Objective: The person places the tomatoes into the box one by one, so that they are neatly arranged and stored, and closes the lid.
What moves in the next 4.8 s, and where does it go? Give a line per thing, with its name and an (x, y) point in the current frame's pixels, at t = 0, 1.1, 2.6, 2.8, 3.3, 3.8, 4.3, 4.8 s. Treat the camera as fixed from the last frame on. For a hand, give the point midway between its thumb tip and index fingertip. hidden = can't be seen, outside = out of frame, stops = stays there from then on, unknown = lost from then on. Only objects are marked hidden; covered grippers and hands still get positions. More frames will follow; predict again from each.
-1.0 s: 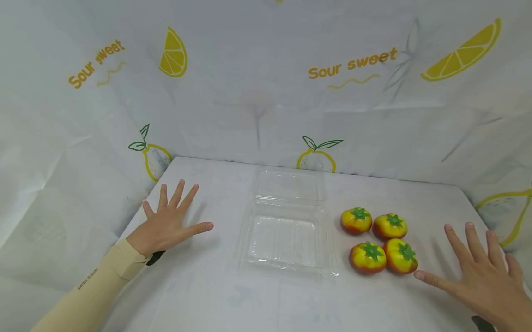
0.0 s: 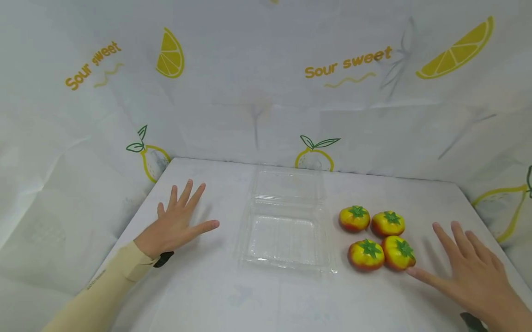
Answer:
yellow-red tomato: (399, 253) (399, 253) (405, 246) (394, 233) (335, 210) (283, 209) (269, 219) (267, 221)
left hand: (214, 203) (254, 203) (259, 206) stops
right hand: (434, 246) (408, 250) (409, 248) (397, 234) (332, 209) (284, 212) (269, 222) (267, 222)

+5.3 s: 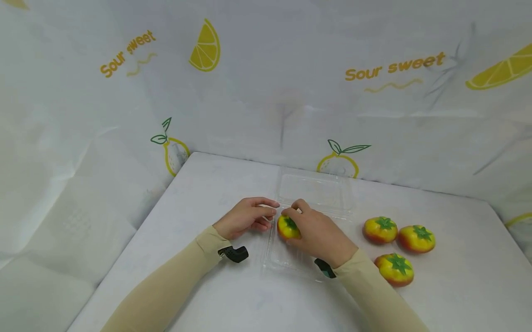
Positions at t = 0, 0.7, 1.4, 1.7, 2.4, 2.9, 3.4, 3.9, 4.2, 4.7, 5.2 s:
yellow-red tomato: (416, 239) (416, 239) (416, 239) (416, 239) (416, 239) (419, 238) (420, 237) (423, 235) (425, 232) (422, 226) (385, 222)
right hand: (290, 229) (305, 226) (411, 218) (426, 220) (423, 230) (423, 232) (424, 232) (428, 230) (430, 227) (424, 221) (384, 219)

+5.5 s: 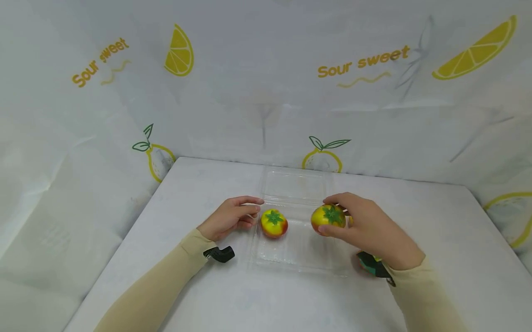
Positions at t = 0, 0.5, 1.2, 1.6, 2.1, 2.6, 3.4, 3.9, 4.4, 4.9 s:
yellow-red tomato: (328, 219) (292, 237) (279, 245) (280, 248) stops
right hand: (327, 219) (291, 238) (278, 246) (281, 249) (285, 247) (324, 231) (382, 216) (373, 215) (370, 218) (368, 221)

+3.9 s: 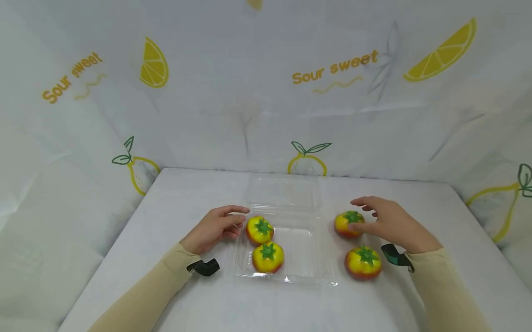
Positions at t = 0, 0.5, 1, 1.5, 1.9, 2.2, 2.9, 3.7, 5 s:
yellow-red tomato: (349, 224) (349, 224) (350, 224) (357, 219) (347, 215) (331, 213) (299, 223) (290, 234) (289, 235)
right hand: (355, 217) (353, 220) (352, 223) (358, 219) (349, 216) (333, 214) (302, 224) (293, 235) (333, 231)

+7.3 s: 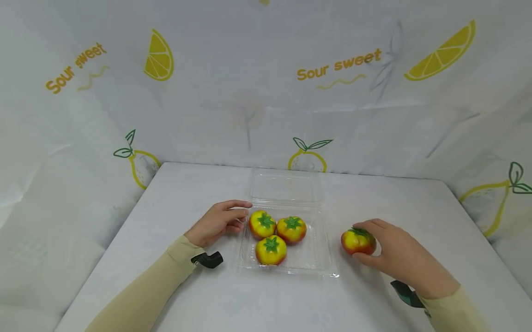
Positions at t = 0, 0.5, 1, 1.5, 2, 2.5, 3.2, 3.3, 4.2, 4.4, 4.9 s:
yellow-red tomato: (358, 242) (332, 227) (308, 235) (300, 246) (300, 250) stops
left hand: (255, 210) (255, 210) (255, 210) (255, 210) (255, 210) (255, 210) (255, 207) (254, 204) (255, 194) stops
right hand: (360, 246) (334, 230) (311, 240) (306, 252) (303, 256) (304, 256) (316, 222) (321, 213) (331, 195) stops

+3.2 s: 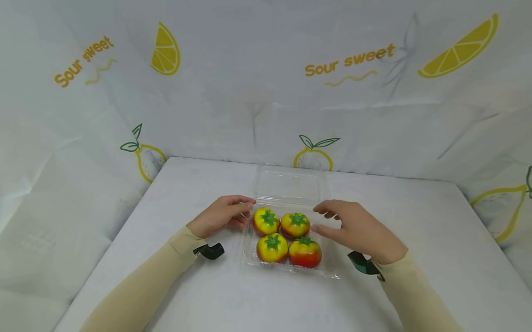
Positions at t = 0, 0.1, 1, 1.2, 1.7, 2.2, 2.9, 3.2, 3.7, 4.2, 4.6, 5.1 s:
left hand: (259, 205) (258, 202) (259, 192) (258, 189) (256, 189) (254, 187) (252, 204) (249, 212) (247, 242) stops
right hand: (321, 222) (326, 213) (337, 195) (336, 194) (335, 192) (338, 195) (339, 215) (339, 229) (341, 236) (343, 253) (339, 250) (339, 252)

